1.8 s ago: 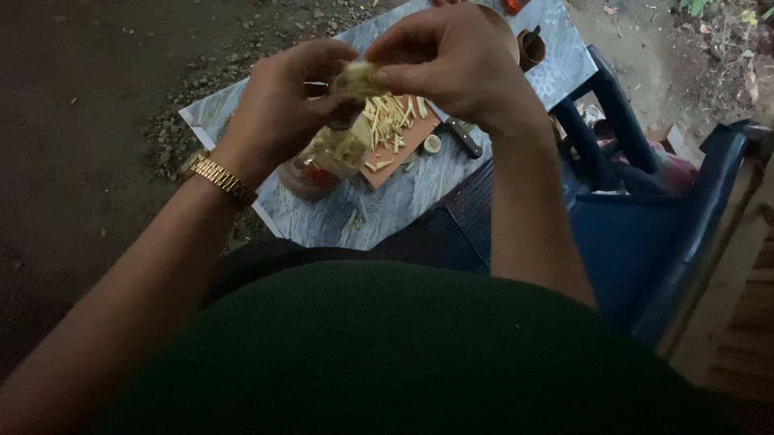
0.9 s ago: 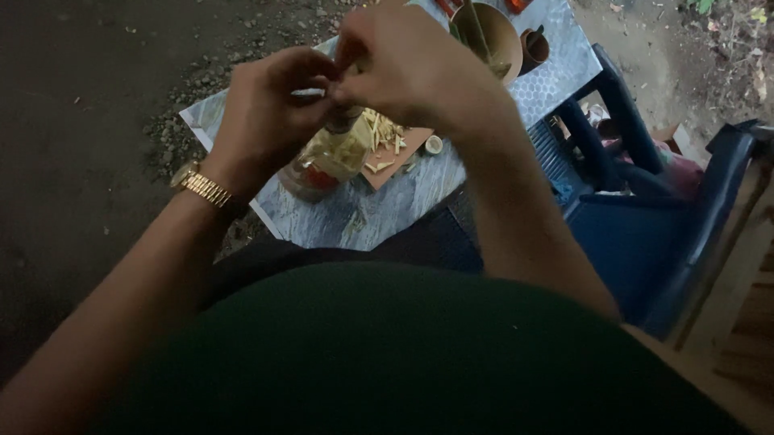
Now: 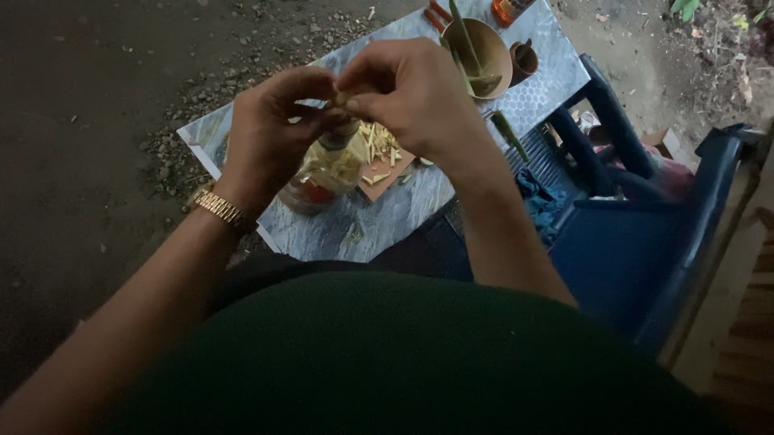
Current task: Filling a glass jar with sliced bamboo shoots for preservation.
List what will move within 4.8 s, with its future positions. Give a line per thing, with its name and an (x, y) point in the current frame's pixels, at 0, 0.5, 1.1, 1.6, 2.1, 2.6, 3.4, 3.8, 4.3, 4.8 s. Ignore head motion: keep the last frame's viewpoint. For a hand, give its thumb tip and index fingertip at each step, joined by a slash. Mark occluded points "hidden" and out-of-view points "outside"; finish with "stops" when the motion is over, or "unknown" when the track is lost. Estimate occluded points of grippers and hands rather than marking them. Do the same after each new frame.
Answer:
bunch of pale bamboo shoot strips: (341, 100) (335, 92) (322, 88) (314, 86) (313, 83) (312, 81) (317, 89) stops
left hand: (339, 113)/(332, 81) (339, 110)/(336, 80) (331, 99)/(321, 77) (330, 98)/(322, 75) (326, 96)/(323, 77) (327, 91)/(321, 76) (333, 103)/(327, 84) stops
right hand: (341, 100)/(339, 85) (352, 98)/(348, 80) (346, 99)/(348, 93) (349, 92)/(359, 86) (352, 104)/(359, 92) (345, 156)/(337, 113) (351, 154)/(345, 115) (340, 166)/(337, 128) (338, 157)/(342, 126) (342, 181)/(344, 143)

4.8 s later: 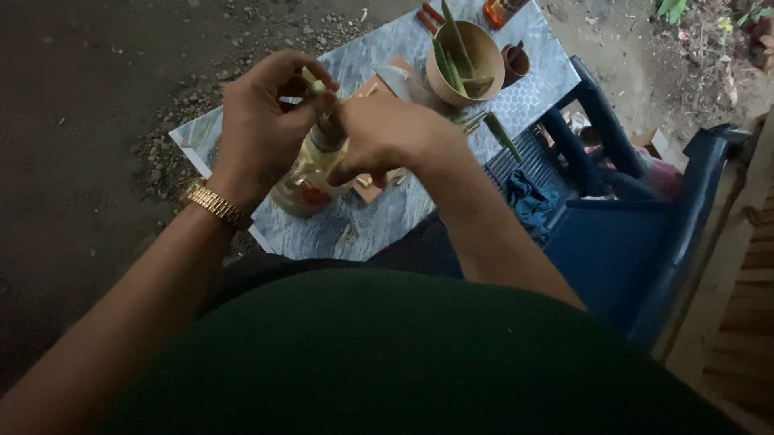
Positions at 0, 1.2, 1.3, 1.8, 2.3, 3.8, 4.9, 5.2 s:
right hand: (339, 178)/(340, 141) (342, 178)/(351, 149) (341, 179)/(352, 149) (336, 177)/(361, 161) (337, 180)/(359, 171) (345, 180)/(367, 168) (349, 176)/(336, 134) (362, 179)/(334, 135)

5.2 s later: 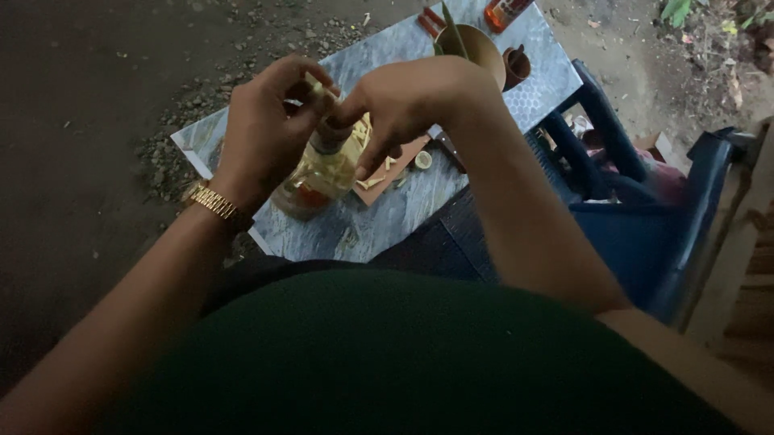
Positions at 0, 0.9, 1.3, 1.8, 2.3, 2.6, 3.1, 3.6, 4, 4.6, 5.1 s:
bunch of pale bamboo shoot strips: (317, 87) (321, 87) (315, 76) (324, 82) (345, 88) (356, 86) hidden hidden hidden hidden hidden
left hand: (327, 97)/(323, 83) (329, 101)/(328, 85) (328, 89)/(327, 69) (332, 96)/(332, 63) (356, 111)/(349, 75) (351, 95)/(352, 77) (344, 101)/(339, 85) (367, 135)/(354, 115) (354, 116)/(339, 114) (334, 118)/(326, 114) (332, 118)/(339, 115)
right hand: (363, 178)/(335, 134) (355, 139)/(349, 124) (367, 80)/(347, 59) (353, 85)/(352, 53) (350, 87)/(355, 77) (359, 77)/(366, 68) (348, 103)/(358, 100) (402, 120)/(404, 122) (346, 242)/(347, 213) (369, 217)/(370, 210) (383, 172)/(388, 161)

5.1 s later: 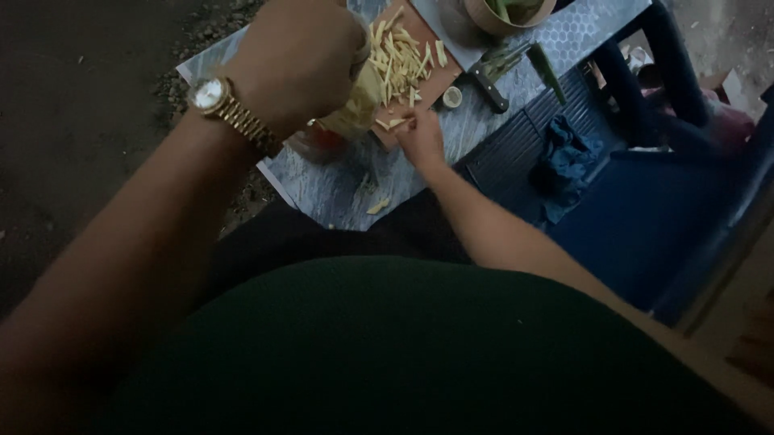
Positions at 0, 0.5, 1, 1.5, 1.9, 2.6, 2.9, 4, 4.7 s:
single bamboo shoot slice: (379, 207) (379, 207) (379, 207) (379, 207) (379, 207) (368, 194) (375, 128) hidden hidden
left hand: (331, 65)/(339, 60) (335, 54)/(325, 48) (330, 91)/(324, 69) (339, 88)/(321, 76) (338, 89)/(316, 69) (353, 81)/(345, 66) (354, 79)/(342, 34) (345, 87)/(337, 34) (348, 118)/(342, 35)
right hand: (396, 131)/(402, 118) (390, 122)/(403, 114) (386, 123)/(389, 118) (381, 123)/(387, 118) (378, 205)/(376, 196) (367, 193)/(383, 189) (375, 144)/(376, 131) (341, 91)/(344, 68) (340, 125)/(342, 85)

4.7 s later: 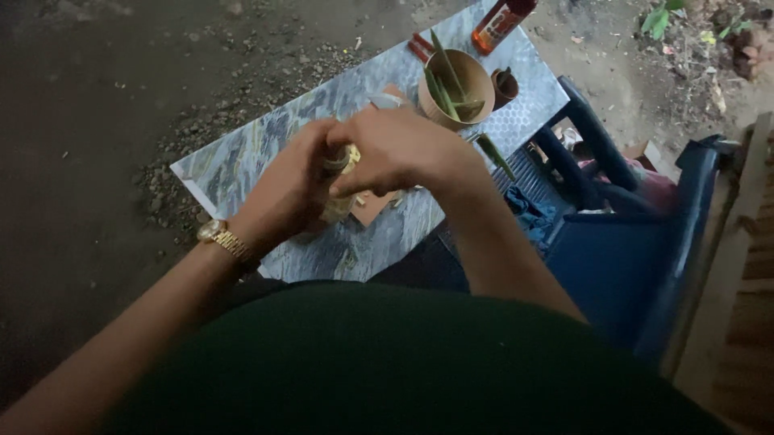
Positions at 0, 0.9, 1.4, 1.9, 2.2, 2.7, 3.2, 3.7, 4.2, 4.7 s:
pile of sliced bamboo shoots: (374, 143) (374, 143) (374, 143) (374, 143) (374, 143) (374, 143) (374, 143) (372, 130) (364, 130) (376, 132)
left hand: (344, 186)/(338, 125) (354, 184)/(345, 130) (340, 169)/(331, 115) (339, 164)/(325, 109) (338, 155)/(334, 140) (336, 158)/(331, 150) (343, 162)/(332, 140) (349, 157)/(336, 141) (344, 157)/(336, 143) (348, 156)/(344, 142)
right hand: (339, 193)/(337, 160) (332, 201)/(340, 161) (317, 111)/(302, 86) (328, 145)/(327, 126) (408, 127)/(414, 117) (400, 149)/(407, 136) (387, 158)/(382, 150) (360, 121)/(363, 94) (345, 160)/(346, 141) (361, 164)/(365, 141)

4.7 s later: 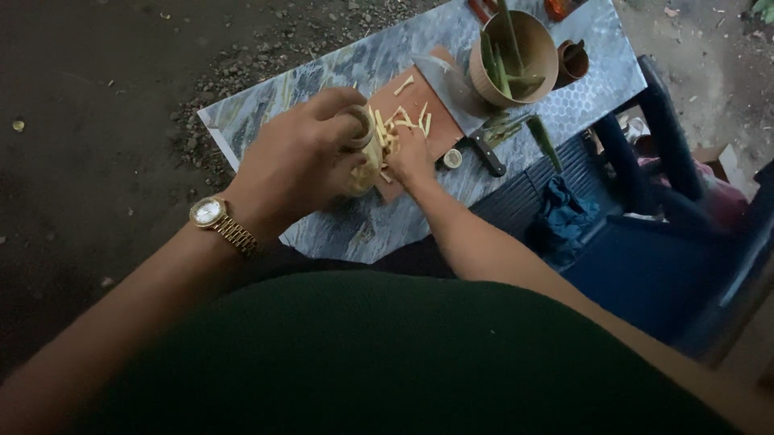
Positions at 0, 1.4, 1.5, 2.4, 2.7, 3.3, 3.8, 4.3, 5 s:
small bunch of bamboo shoot strips: (392, 135) (422, 103) (420, 87) (335, 124) (337, 125) (333, 122) (342, 134) (340, 133) hidden
pile of sliced bamboo shoots: (394, 135) (377, 203) (377, 203) (377, 203) (377, 203) (377, 203) (377, 203) hidden hidden
left hand: (359, 157)/(356, 140) (345, 164)/(343, 150) (347, 156)/(345, 145) (352, 143)/(347, 104) (350, 146)/(345, 105) (349, 141)/(344, 113) (353, 154)/(350, 122) (354, 159)/(354, 116) (332, 161)/(335, 124)
right hand: (385, 151)/(394, 127) (435, 109)/(429, 103) (443, 96)/(433, 87) (351, 124)/(349, 114) (355, 121)/(353, 117) (344, 120)/(345, 107) (356, 120)/(361, 99) (352, 130)/(357, 120) (356, 161)/(355, 134)

